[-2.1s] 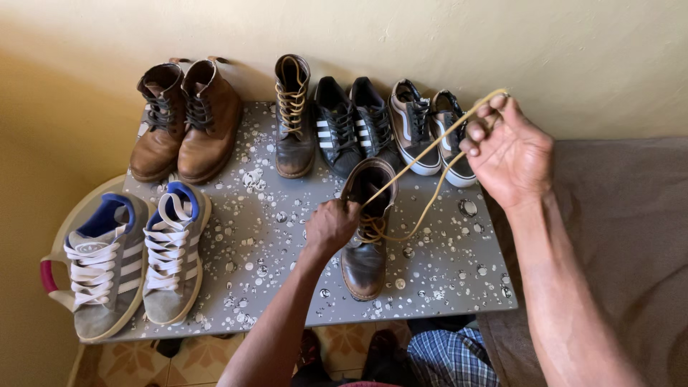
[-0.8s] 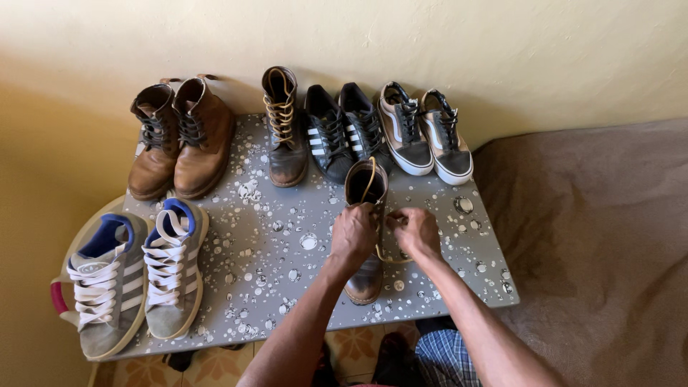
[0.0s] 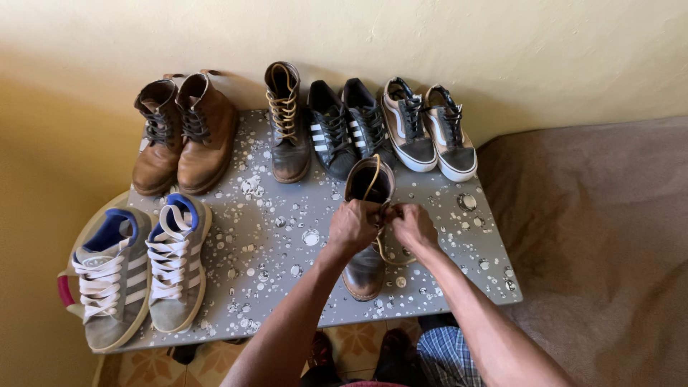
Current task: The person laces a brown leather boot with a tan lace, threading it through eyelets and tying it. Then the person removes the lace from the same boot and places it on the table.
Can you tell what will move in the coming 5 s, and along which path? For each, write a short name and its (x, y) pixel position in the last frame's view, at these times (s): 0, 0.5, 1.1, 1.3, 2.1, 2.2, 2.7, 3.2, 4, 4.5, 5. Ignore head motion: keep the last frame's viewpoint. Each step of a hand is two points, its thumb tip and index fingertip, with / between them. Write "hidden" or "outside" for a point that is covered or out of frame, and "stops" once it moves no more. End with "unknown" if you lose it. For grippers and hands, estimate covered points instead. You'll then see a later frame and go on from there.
tan boot lace: (380, 232) (377, 234) (379, 234) (379, 236) (372, 223) (373, 219) (361, 203) (360, 221) (359, 217) (363, 219) (360, 223)
left hand: (381, 212)/(380, 212) (380, 215)/(382, 208) (387, 212)/(385, 210) (387, 210)/(384, 207) (373, 182)/(377, 192) (355, 162)/(362, 170) (243, 93)/(261, 111) (266, 157)/(271, 182) (236, 144)/(242, 167) (256, 145)/(258, 170) (254, 172)/(257, 198)
right hand: (400, 219)/(395, 214) (392, 219)/(386, 223) (402, 229)/(392, 222) (391, 213)/(392, 229) (395, 210)/(404, 226) (397, 212)/(403, 223) (391, 212)/(404, 224) (368, 169)/(390, 161) (379, 165)/(382, 168) (376, 177)/(394, 162) (372, 180)/(389, 165)

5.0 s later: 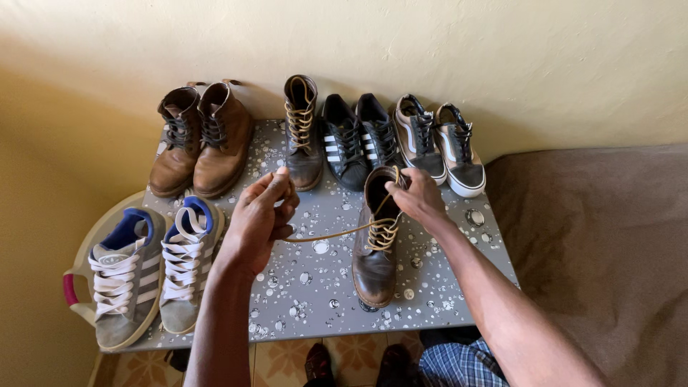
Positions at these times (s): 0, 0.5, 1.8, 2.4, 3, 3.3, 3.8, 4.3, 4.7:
tan boot lace: (376, 225) (379, 226) (389, 224) (393, 226) (393, 229) stops
left hand: (284, 168)/(284, 192) (289, 179)/(295, 198) (357, 222)/(359, 214) (378, 212)/(376, 210) (377, 211)/(376, 212) (375, 210)/(374, 211) (377, 208)/(376, 215) (376, 213)/(378, 215) (381, 214)/(376, 219)
right hand: (388, 186)/(404, 172) (401, 188)/(399, 162) (470, 201)/(453, 209) (397, 223)/(408, 213) (393, 204)/(400, 216) (393, 200)/(395, 216) (392, 211)/(389, 199) (405, 215)/(396, 198) (403, 211)/(400, 209)

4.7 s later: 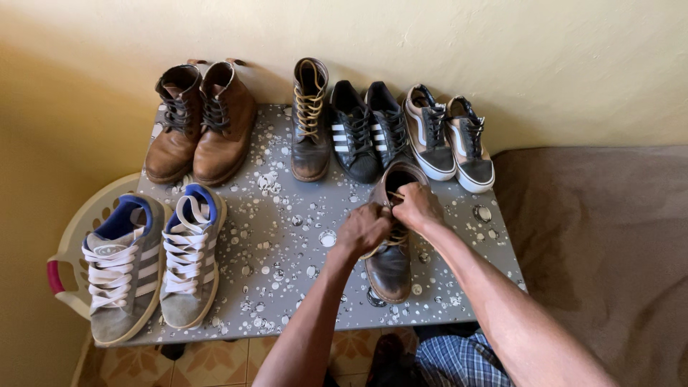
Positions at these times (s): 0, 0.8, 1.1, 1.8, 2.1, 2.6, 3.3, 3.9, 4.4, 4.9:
tan boot lace: (396, 229) (395, 223) (410, 211) (423, 211) (403, 223) (402, 227) (396, 234) (394, 230) (397, 236) (390, 232)
left hand: (384, 212)/(377, 216) (371, 202)/(365, 205) (369, 200)/(364, 205) (420, 213)/(410, 219) (401, 267)/(393, 276) (391, 237)/(396, 226) (399, 201)/(406, 204) (402, 198)/(408, 202) (407, 209)/(405, 206) (400, 195)/(394, 200)
right hand: (403, 208)/(401, 206) (397, 201)/(400, 210) (478, 171)/(480, 176) (477, 185)/(466, 195) (458, 214)/(439, 203) (423, 215)/(421, 218) (421, 218)/(415, 213) (418, 220)/(419, 207) (411, 210)/(411, 209) (421, 209)/(416, 213)

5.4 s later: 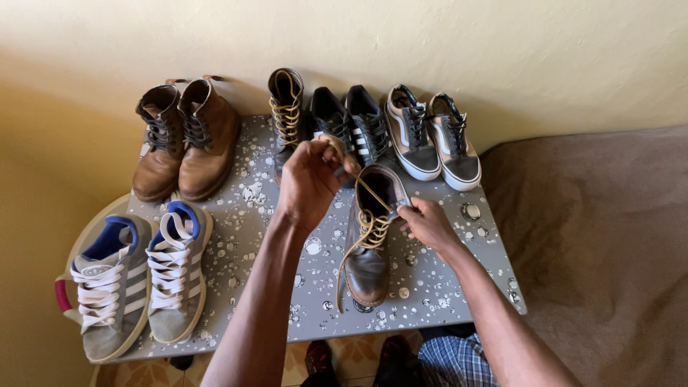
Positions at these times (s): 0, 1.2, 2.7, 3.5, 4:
left hand: (317, 139)/(324, 156) (331, 196)/(333, 196) (350, 209)/(351, 206) (363, 209)/(361, 205) (360, 207)/(358, 206)
right hand: (400, 208)/(398, 215) (369, 230)/(382, 230) (419, 228)/(408, 199) (378, 195)/(382, 198) (375, 203)/(373, 207)

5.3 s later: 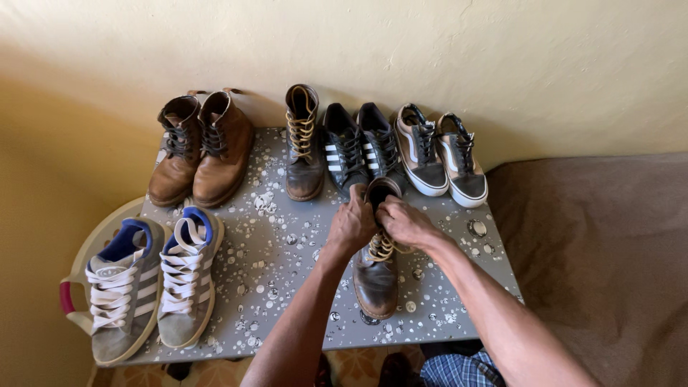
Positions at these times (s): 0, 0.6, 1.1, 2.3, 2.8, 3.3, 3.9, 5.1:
tan boot lace: (382, 243) (390, 228) (391, 238) (384, 240) (383, 247) (380, 240) (383, 227) (384, 242)
left hand: (370, 208)/(360, 188) (364, 202)/(368, 189) (395, 196)/(378, 218) (392, 213)/(395, 209) (393, 215)/(392, 213) (392, 209)/(390, 211) (344, 145)/(353, 156) (391, 219)/(386, 205)
right hand: (384, 216)/(381, 223) (438, 166)/(432, 181) (420, 203)/(415, 199) (407, 222)/(401, 219) (399, 217)/(396, 222) (402, 214)/(403, 226) (401, 209)/(401, 219) (407, 212)/(398, 194)

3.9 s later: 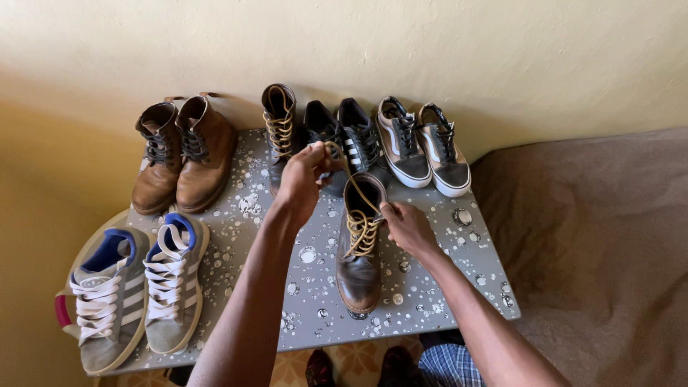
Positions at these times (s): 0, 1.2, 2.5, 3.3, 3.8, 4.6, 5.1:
tan boot lace: (363, 225) (369, 239) (367, 245) (369, 247) (371, 246) (367, 247) (364, 244)
left hand: (320, 145)/(329, 155) (374, 216)/(369, 202) (361, 225)/(370, 221) (354, 232)/(367, 227) (358, 237)/(369, 221) (359, 233)/(364, 217) (345, 198)/(344, 197)
right hand: (383, 205)/(385, 215) (390, 208)/(380, 191) (385, 217)/(373, 218) (383, 217)/(373, 219) (382, 218)/(366, 223) (385, 221)/(359, 215) (372, 221)/(364, 215)

